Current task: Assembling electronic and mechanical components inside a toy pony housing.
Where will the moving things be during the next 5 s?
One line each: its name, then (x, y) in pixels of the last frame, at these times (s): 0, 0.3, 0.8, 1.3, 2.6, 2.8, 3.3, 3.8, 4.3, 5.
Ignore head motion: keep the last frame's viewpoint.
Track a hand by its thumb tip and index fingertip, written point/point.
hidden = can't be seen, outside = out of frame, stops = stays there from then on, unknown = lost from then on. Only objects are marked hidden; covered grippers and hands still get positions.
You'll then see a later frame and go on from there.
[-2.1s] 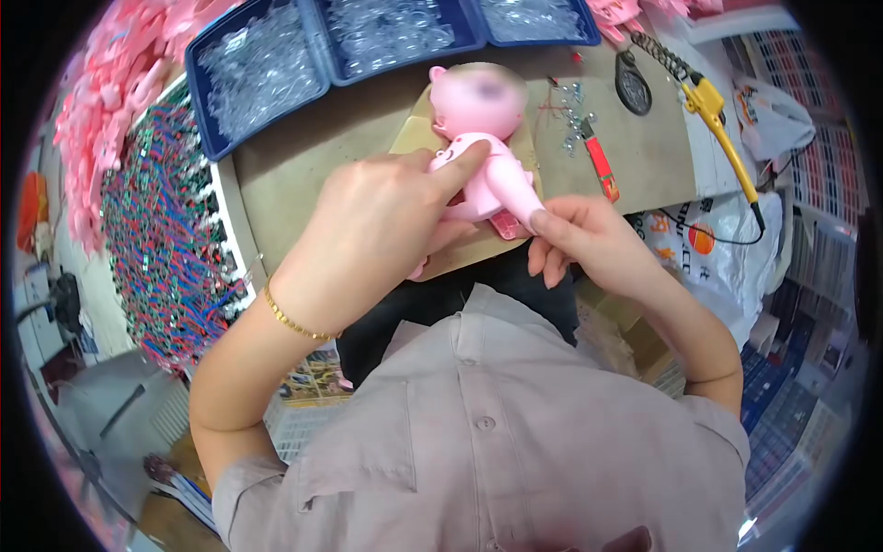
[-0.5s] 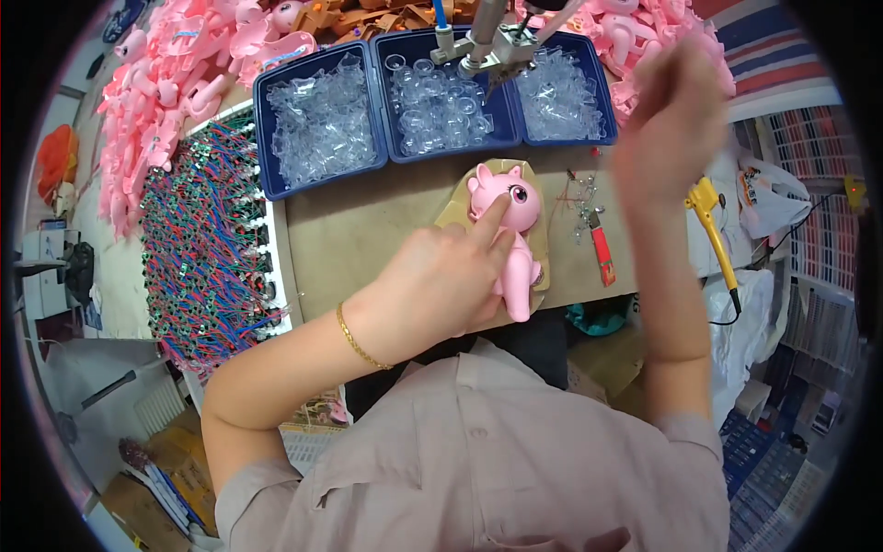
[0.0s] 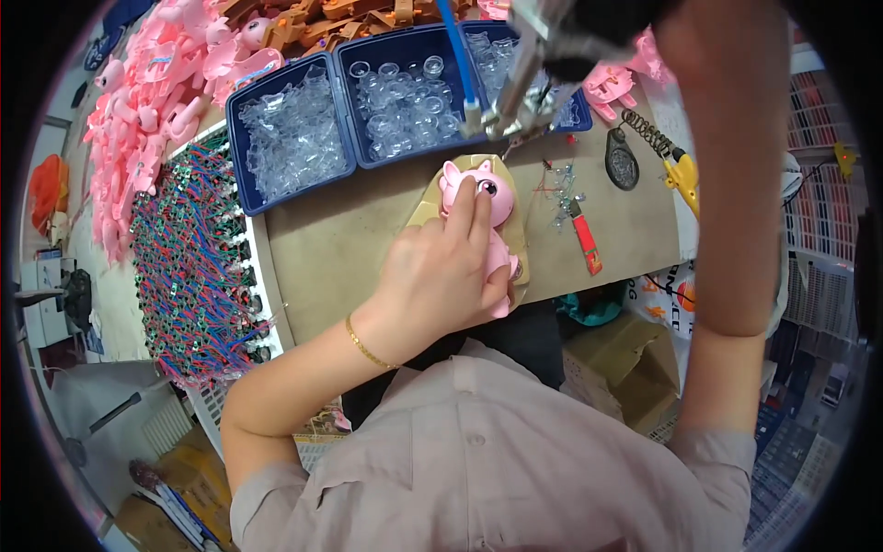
assembled pink toy pony: (486, 235) (495, 241) (496, 240) (492, 241) (495, 236) (463, 252) stops
hanging black power screwdriver: (491, 34) (522, 45) (584, 73) (698, 152) (686, 256) (792, 155) (571, 135) hidden hidden outside
left hand: (497, 264)/(477, 200) (501, 269)/(490, 199) (503, 264)/(490, 197) (473, 250)/(480, 194) (474, 236)/(489, 191) (422, 177)/(428, 154) (323, 126)/(319, 120) (303, 134)/(306, 130) (293, 106)/(287, 104) (341, 255)/(332, 241)

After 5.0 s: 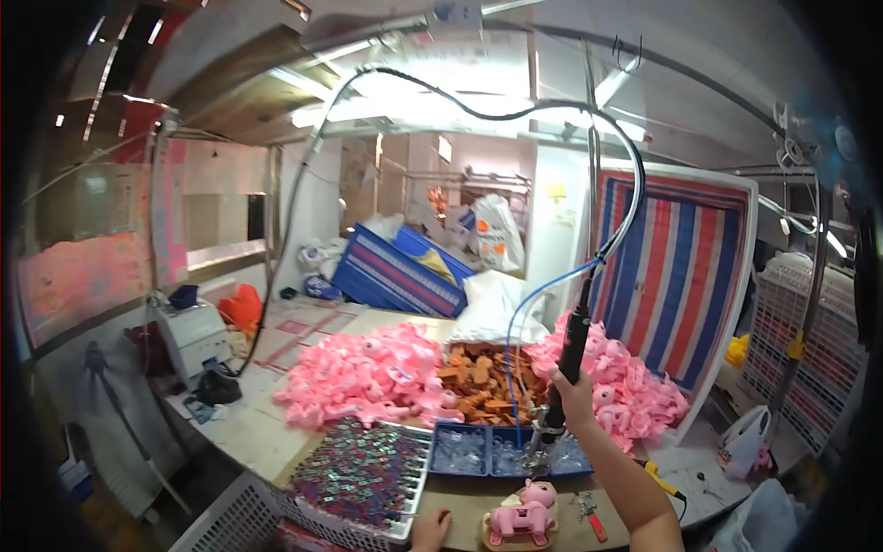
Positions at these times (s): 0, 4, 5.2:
hanging black power screwdriver: (566, 379) (531, 426) (531, 426)
left hand: (451, 518)/(447, 512) (511, 505)/(510, 490) (511, 528)/(518, 509)
right hand: (553, 372)/(556, 372) (558, 448)/(561, 433) (543, 507)/(541, 502)

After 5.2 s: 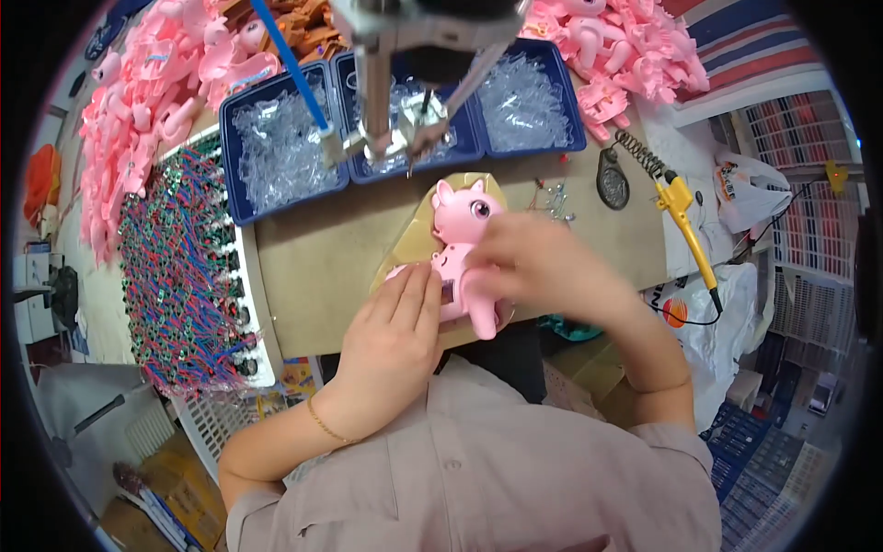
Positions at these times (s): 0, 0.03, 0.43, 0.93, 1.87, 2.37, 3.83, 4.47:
assembled pink toy pony: (455, 262) (459, 261) (451, 269) (415, 286) (394, 306) (419, 365) hidden hidden
tan molded holding jig: (417, 246) (417, 246) (417, 246) (417, 246) (417, 246) (417, 246) (420, 280) (419, 249)
clear plastic ring fitting: hidden hidden (468, 254) (350, 246) (308, 318) (394, 443) hidden hidden
left hand: (430, 324)/(435, 274) (429, 323)/(434, 271) (423, 337)/(413, 259) (391, 334)/(418, 273) (434, 396)/(393, 311) (436, 362)/(414, 307) (287, 378)/(272, 371) (289, 103)/(288, 96)
right hand: (489, 257)/(483, 238) (501, 234)/(495, 216) (518, 104)/(516, 97) (466, 332)/(445, 306) (405, 385)/(396, 288) (570, 296)/(459, 296) (470, 279)/(465, 266) (524, 7)/(528, 9)

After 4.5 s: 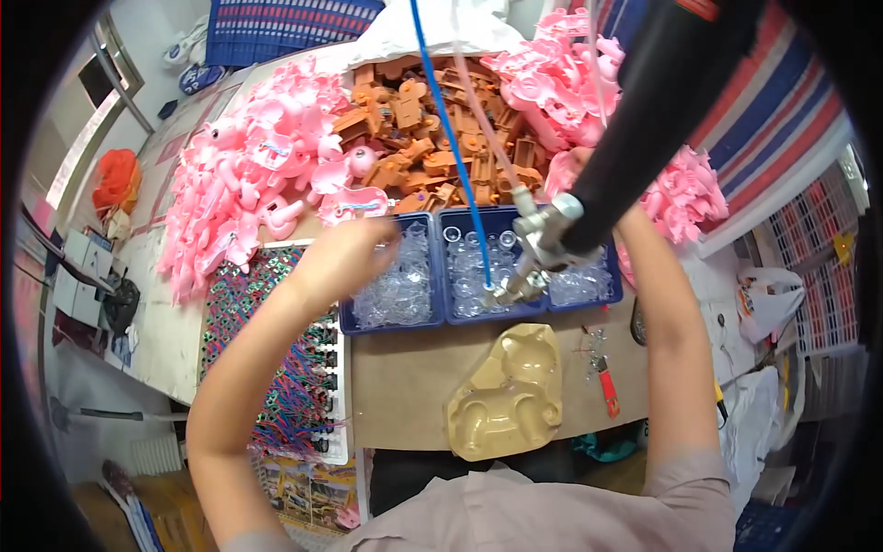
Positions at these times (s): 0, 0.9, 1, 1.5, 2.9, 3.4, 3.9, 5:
pink pony half shell: (568, 172) (502, 388) (505, 388) (494, 400) stops
orange motor gearbox: hidden (389, 426) (401, 433) (479, 421) (530, 433) (523, 394) (516, 399) (503, 426)
circuit board with colored wires: hidden hidden hidden hidden hidden hidden (288, 440) (456, 427)
left hand: (388, 255)/(385, 247) (371, 392)/(403, 381) (390, 410)/(415, 392) (458, 417)/(470, 409) (503, 460)/(508, 422) (310, 416)/(299, 408) (268, 418)/(269, 406) (452, 431)/(426, 387)
right hand: (562, 163)/(565, 163) (489, 430)/(491, 385) (490, 433)/(495, 383) (518, 421)/(519, 388) (539, 440)/(530, 401) (562, 386)/(562, 350) (540, 394)/(526, 385) (510, 431)/(492, 416)

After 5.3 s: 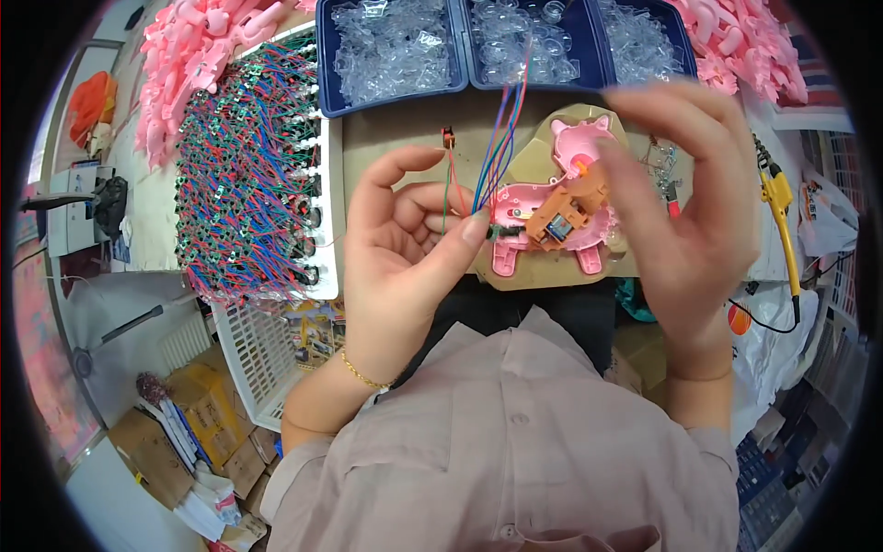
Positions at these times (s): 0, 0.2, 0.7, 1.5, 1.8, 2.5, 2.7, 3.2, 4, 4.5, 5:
circuit board with colored wires: (483, 200) (506, 208) (500, 208) (492, 194) (490, 190) (485, 195) stops
yellow soldering gun: (774, 190) (774, 190) (774, 190) (774, 190) (774, 190) (794, 239) (749, 279) (695, 307) (672, 317) (644, 344) (623, 340)
left hand: (480, 227)/(431, 147) (503, 229)/(454, 149) (482, 218)/(429, 151) (425, 158)/(415, 121) (480, 206)/(475, 197) (523, 267)/(524, 254) (533, 251)/(533, 241) (534, 253)/(528, 253) (524, 260)/(527, 250) (532, 251)/(526, 245) (537, 249)/(529, 251)
right hand: (584, 170)/(586, 112) (522, 234)/(521, 215) (565, 207)/(571, 187) (463, 156)/(458, 121) (625, 231)/(623, 203) (801, 247)/(812, 230) (767, 304)/(778, 271) (707, 373)/(743, 306) (665, 387)/(715, 326) (632, 396)/(693, 354) (606, 390)/(650, 361)

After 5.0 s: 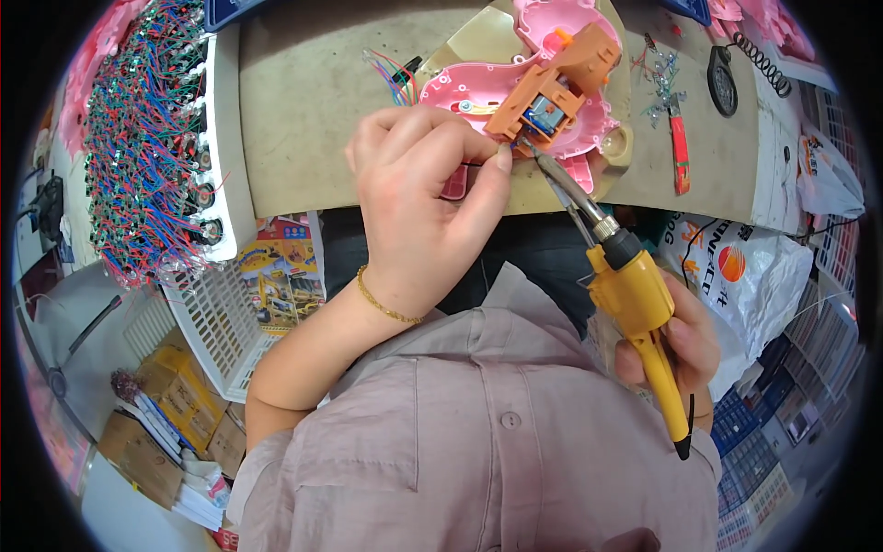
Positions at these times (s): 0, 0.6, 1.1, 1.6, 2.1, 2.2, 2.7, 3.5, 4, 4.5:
circuit board with colored wires: (404, 90) (404, 89) (403, 89) (400, 76) (412, 64) (409, 64) (408, 64) (409, 63) (430, 134) (427, 154)
yellow soldering gun: (632, 293) (624, 298) (658, 296) (680, 272) (684, 271) (681, 271) (678, 271) (673, 275) (707, 258) (722, 255)
left hand: (496, 162)/(485, 165) (495, 158)/(483, 161) (491, 165)/(486, 159) (504, 146)/(498, 138) (493, 133)/(495, 116) (495, 141)/(497, 119) (497, 140)/(499, 123) (499, 135)/(493, 119) (316, 151)/(316, 124) (432, 229)/(432, 223)
right hand: (602, 357)/(668, 324) (622, 353)/(633, 276) (639, 372)/(677, 280) (652, 369)/(739, 296) (657, 358)/(745, 287) (663, 378)/(745, 296) (664, 389)/(735, 294) (665, 354)/(726, 283) (700, 351)/(745, 278) (724, 336)/(768, 277)

